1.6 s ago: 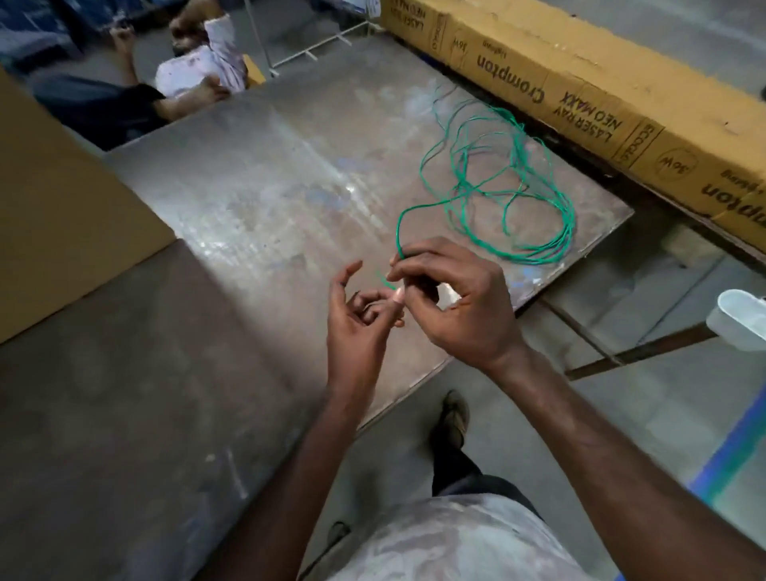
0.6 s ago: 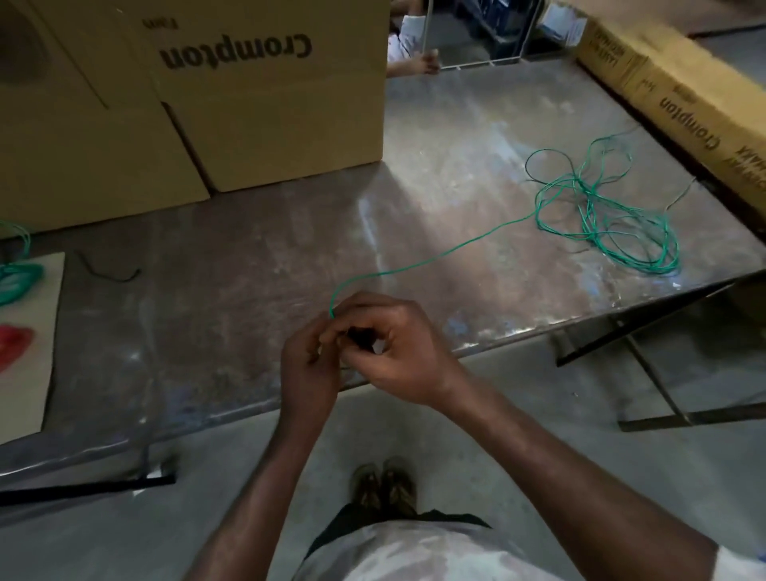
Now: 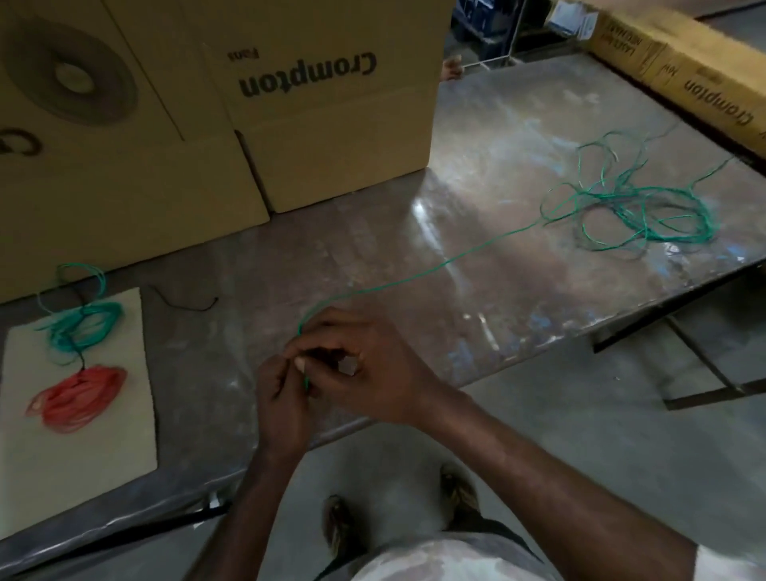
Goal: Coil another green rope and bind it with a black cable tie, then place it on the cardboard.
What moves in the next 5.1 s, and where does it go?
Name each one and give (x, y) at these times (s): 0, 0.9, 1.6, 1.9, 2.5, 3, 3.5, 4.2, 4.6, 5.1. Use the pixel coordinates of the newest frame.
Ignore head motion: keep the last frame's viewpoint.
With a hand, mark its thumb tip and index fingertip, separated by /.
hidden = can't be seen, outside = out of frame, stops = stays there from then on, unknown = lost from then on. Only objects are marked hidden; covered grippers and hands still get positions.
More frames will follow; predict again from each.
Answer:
long green rope: (616, 201) (565, 208) (568, 189) (568, 218) (565, 225) (572, 229) (562, 235) (556, 232) (532, 250) (525, 263)
left hand: (301, 337)/(326, 358) (285, 332)/(304, 348) (288, 195)/(299, 169) (290, 212)/(293, 200) (248, 226)/(273, 197) (313, 280)/(323, 296) (280, 235)/(314, 207) (337, 294)/(366, 281) (262, 216)/(282, 189) (349, 308)/(364, 315)
right hand: (312, 349)/(297, 343) (326, 311)/(322, 310) (366, 289)/(341, 260) (333, 313)/(324, 310) (349, 293)/(333, 278) (336, 312)/(331, 315) (363, 288)/(341, 265) (374, 251)/(371, 252) (353, 307)/(322, 283) (353, 309)/(352, 301)

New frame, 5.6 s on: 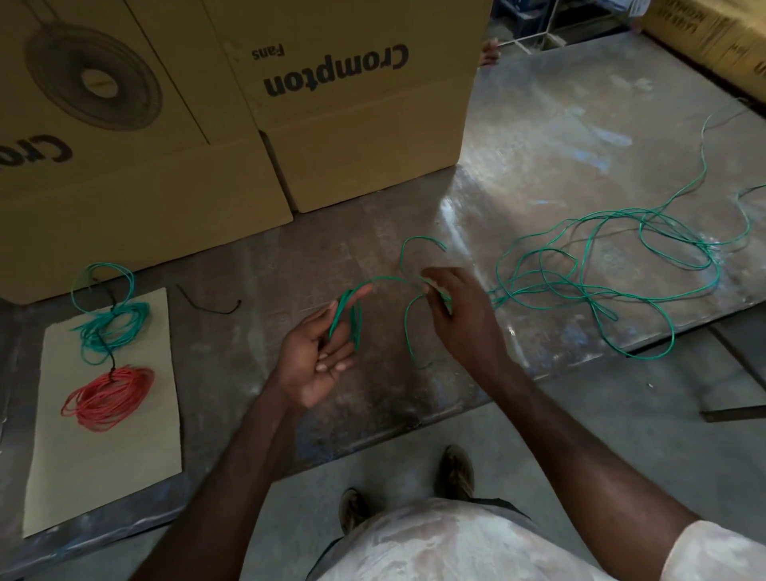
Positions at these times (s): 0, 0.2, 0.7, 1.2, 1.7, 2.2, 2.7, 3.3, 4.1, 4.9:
long green rope: (563, 285) (561, 285) (557, 284) (562, 281) (546, 286) (531, 289) (524, 295) (538, 284) (510, 292) (500, 298)
left hand: (340, 307)/(373, 293) (335, 301)/(366, 287) (314, 299)/(337, 285) (317, 327)/(338, 314) (316, 326)/(335, 313) (309, 303)/(331, 291) (285, 314)/(302, 301) (375, 364)/(396, 361) (377, 365)/(404, 368) (343, 279)/(359, 274)
right hand: (430, 289)/(425, 277) (431, 316)/(459, 312) (460, 331)/(465, 327) (511, 261)/(519, 271) (459, 332)/(465, 320) (408, 372)/(410, 369) (422, 380)/(418, 378) (396, 200)/(392, 188) (414, 337)/(418, 345) (353, 401)/(354, 397)

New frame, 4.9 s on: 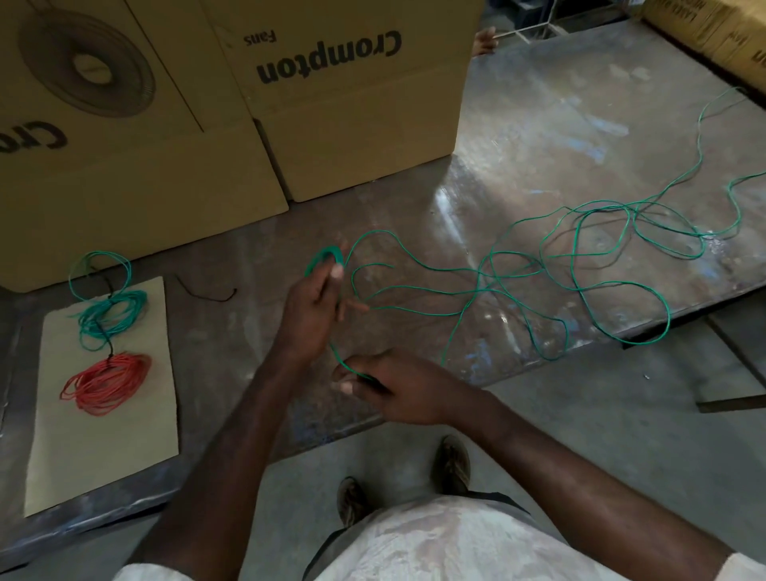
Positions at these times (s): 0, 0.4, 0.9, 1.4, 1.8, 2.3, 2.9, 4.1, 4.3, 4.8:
long green rope: (488, 281) (490, 276) (484, 279) (504, 273) (487, 280) (481, 312) (463, 309) (346, 258) (345, 278) (374, 315)
left hand: (334, 263)/(350, 259) (361, 326)/(398, 315) (335, 238)/(343, 205) (382, 327)/(404, 326) (355, 253)/(380, 228) (345, 276)/(352, 298) (334, 229)/(359, 198) (332, 227)/(344, 199) (359, 289)/(362, 299) (367, 317)/(402, 300)
right hand: (343, 382)/(345, 379) (418, 278)/(414, 287) (359, 360)/(344, 363) (426, 287)/(424, 294) (410, 326)/(381, 312) (394, 313)/(385, 309) (372, 338)/(356, 334) (368, 357)/(344, 338) (398, 338)/(397, 342) (400, 277)/(401, 288)

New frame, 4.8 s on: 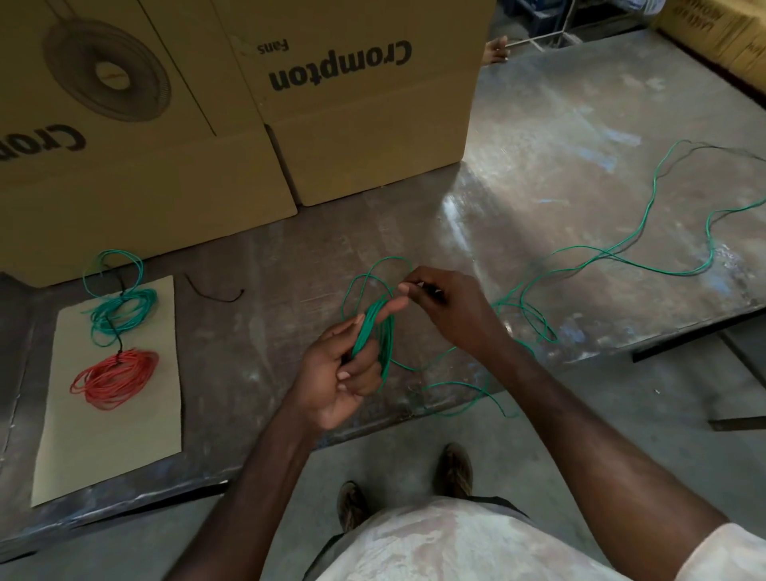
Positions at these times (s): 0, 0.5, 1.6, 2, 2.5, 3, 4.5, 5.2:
long green rope: (376, 321) (306, 236) (269, 264) (186, 236) (269, 379) (293, 318) (177, 281) (308, 378)
left hand: (368, 322)/(403, 306) (287, 215)/(300, 179) (213, 254)/(260, 223) (175, 248)/(196, 225) (250, 371)/(283, 367) (275, 303)/(315, 287) (138, 270)/(186, 241) (299, 364)/(325, 371)
right hand: (402, 284)/(403, 294) (343, 372)/(313, 344) (350, 361)/(319, 316) (297, 396)/(270, 390) (387, 351)/(380, 349) (344, 341)/(317, 322) (240, 387)/(232, 391) (356, 347)/(358, 334)

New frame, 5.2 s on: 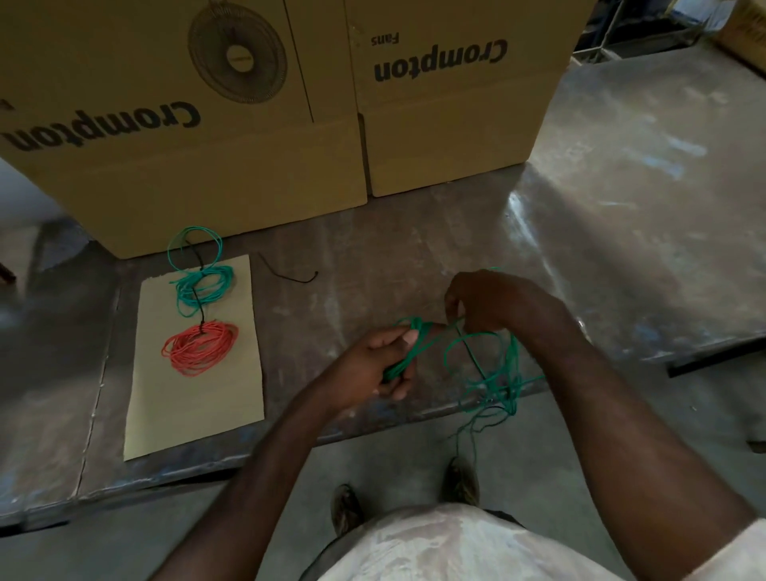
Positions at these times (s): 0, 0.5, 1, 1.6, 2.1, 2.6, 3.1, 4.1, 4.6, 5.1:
long green rope: (410, 351) (386, 312) (361, 341) (392, 481) outside outside (455, 483) (393, 381) (419, 474) (434, 482)
left hand: (416, 333)/(431, 344) (371, 299)/(419, 294) (350, 327)/(402, 322) (375, 464)/(443, 460) outside outside (442, 465)/(494, 436) (438, 407)/(434, 415) (424, 469)/(447, 464) (429, 461)/(472, 461)
right hand: (454, 325)/(451, 314) (414, 313)/(416, 296) (385, 357)/(381, 342) (442, 479)/(458, 475) outside outside (534, 440)/(537, 431) (453, 569)/(412, 534) (535, 437)/(500, 386) (507, 439)/(496, 429)

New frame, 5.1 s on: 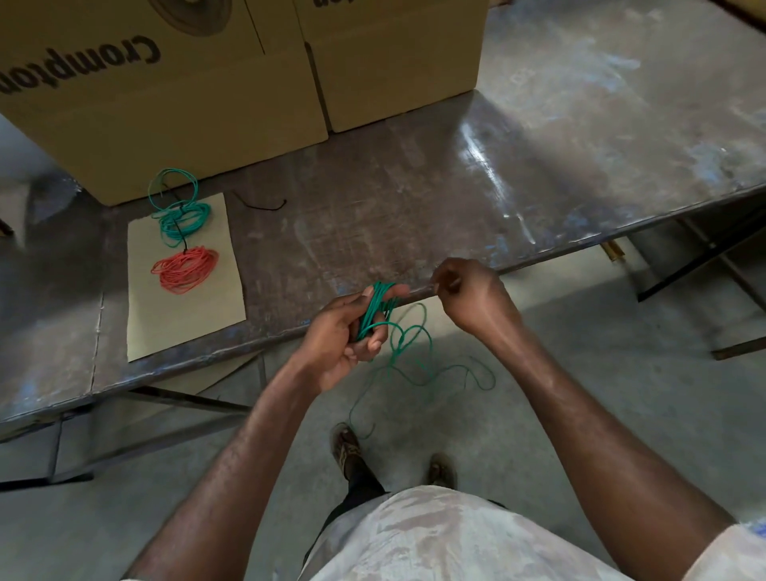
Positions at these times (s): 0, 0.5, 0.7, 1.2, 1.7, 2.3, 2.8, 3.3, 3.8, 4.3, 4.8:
long green rope: (375, 311) (370, 303) (363, 304) (345, 313) (346, 304) (324, 286) (347, 330) (300, 226) (373, 294) (341, 210) (334, 214)
left hand: (368, 293)/(405, 294) (361, 285)/(396, 284) (353, 284)/(389, 283) (337, 293)/(373, 295) (334, 287)/(376, 285) (307, 262)/(355, 252) (344, 308)/(385, 313) (322, 230)/(337, 245) (364, 281)/(404, 288) (318, 185)/(362, 171) (361, 230)/(358, 240)
right hand: (441, 289)/(432, 282) (402, 326)/(390, 333) (394, 314)/(377, 303) (409, 304)/(418, 313) (384, 339)/(379, 337) (400, 353)/(397, 326) (415, 264)/(406, 272) (350, 376)/(326, 372) (406, 267)/(401, 265) (391, 285)/(388, 286) (381, 276)/(368, 282)

